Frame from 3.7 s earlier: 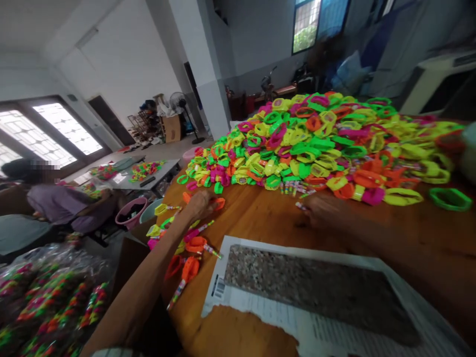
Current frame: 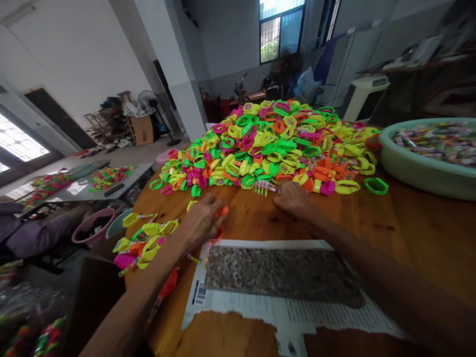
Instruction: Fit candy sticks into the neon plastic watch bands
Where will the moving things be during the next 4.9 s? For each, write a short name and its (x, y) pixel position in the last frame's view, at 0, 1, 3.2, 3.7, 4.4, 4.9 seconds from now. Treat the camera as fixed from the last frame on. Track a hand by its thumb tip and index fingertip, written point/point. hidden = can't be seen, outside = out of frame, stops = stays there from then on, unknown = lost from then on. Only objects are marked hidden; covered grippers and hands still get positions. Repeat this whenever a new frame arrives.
green watch band: hidden hidden (194, 193) (209, 209) (238, 242) (239, 245)
wrapped candy stick: (274, 188) (266, 239) (267, 245) (265, 242) (255, 253) (249, 250)
left hand: (223, 215)/(226, 205) (232, 207)/(229, 209) (164, 208)/(167, 201) unknown
right hand: (279, 197)/(278, 192) (275, 247)/(268, 243) (272, 254)/(264, 242) (272, 252)/(264, 244) (262, 263)/(259, 264) (257, 260)/(252, 261)

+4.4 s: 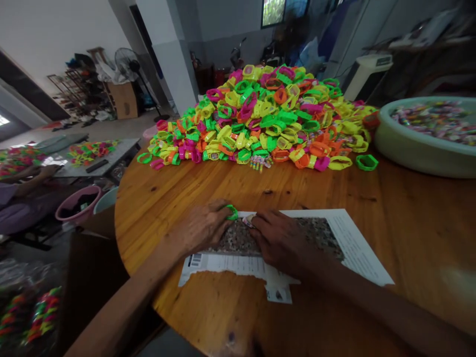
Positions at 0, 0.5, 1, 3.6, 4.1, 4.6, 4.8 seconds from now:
green watch band: hidden hidden hidden (212, 201) (218, 203) (237, 215) (237, 215)
wrapped candy stick: hidden hidden hidden (268, 174) (262, 181) (250, 223) (245, 222)
left hand: (234, 221)/(235, 220) (229, 224)/(238, 220) (230, 224)/(239, 218) (198, 194)/(207, 185) (214, 205)/(214, 207) (235, 224)/(239, 226) (236, 224)/(242, 224)
right hand: (255, 230)/(252, 231) (251, 227)/(246, 228) (248, 229)/(244, 235) (269, 183)/(273, 180) (265, 183)/(266, 188) (258, 231)/(256, 234) (254, 230)/(252, 233)

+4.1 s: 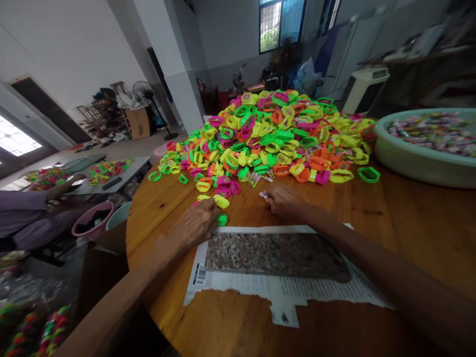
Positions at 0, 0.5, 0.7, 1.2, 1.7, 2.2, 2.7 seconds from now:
green watch band: (222, 219) (241, 232) (240, 231) (242, 232) (241, 230) (161, 250) hidden
wrapped candy stick: (265, 196) (254, 239) (249, 239) (249, 241) (248, 236) (175, 261) hidden
left hand: (219, 222)/(219, 223) (239, 241)/(243, 242) (239, 241)/(246, 241) (235, 244)/(246, 240) (232, 247)/(242, 241) (173, 257)/(181, 250) (203, 212)/(203, 215)
right hand: (268, 199)/(270, 203) (262, 247)/(261, 251) (258, 247)/(256, 250) (263, 259)/(254, 257) (257, 253)/(249, 255) (266, 197)/(267, 197) (265, 182)/(266, 182)

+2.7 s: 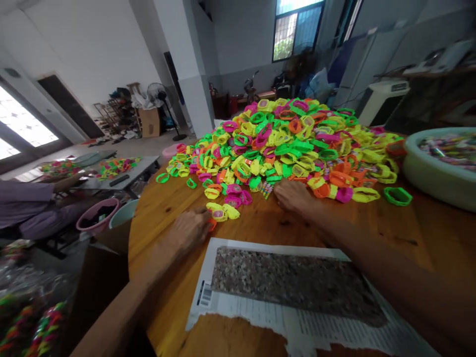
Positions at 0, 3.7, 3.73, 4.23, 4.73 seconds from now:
orange watch band: (212, 225) (255, 246) (255, 247) hidden hidden
left hand: (210, 221)/(209, 224) (248, 246)/(243, 253) (248, 245)/(243, 253) unknown
right hand: (278, 194)/(279, 194) (283, 288)/(269, 284) (283, 289)/(269, 285) (270, 199)/(272, 201) (272, 199)/(273, 196)

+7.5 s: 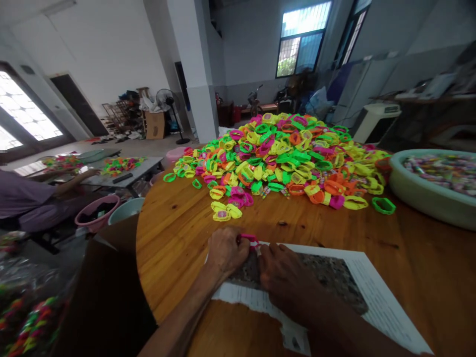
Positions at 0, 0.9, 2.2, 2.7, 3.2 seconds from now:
yellow watch band: (222, 215) (222, 215) (236, 228) (251, 243) (252, 243)
wrapped candy stick: hidden (268, 191) (270, 252) (264, 246) (262, 248)
left hand: (242, 239)/(242, 245) (192, 225)/(193, 218) (234, 225)/(237, 227) (249, 240)/(252, 245) (249, 240)/(248, 247)
right hand: (271, 273)/(264, 272) (270, 196)/(271, 195) (285, 267)/(276, 267) (272, 256)/(267, 257) (272, 263)/(268, 267)

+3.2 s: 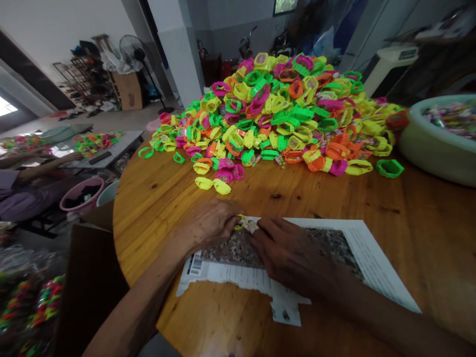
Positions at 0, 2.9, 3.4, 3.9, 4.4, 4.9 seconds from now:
yellow watch band: (222, 186) hidden (226, 198) (235, 206) (234, 213) (237, 215)
wrapped candy stick: hidden (274, 174) (269, 194) (262, 225) (251, 233) (249, 231)
right hand: (261, 242)/(257, 245) (273, 185)/(278, 180) unknown

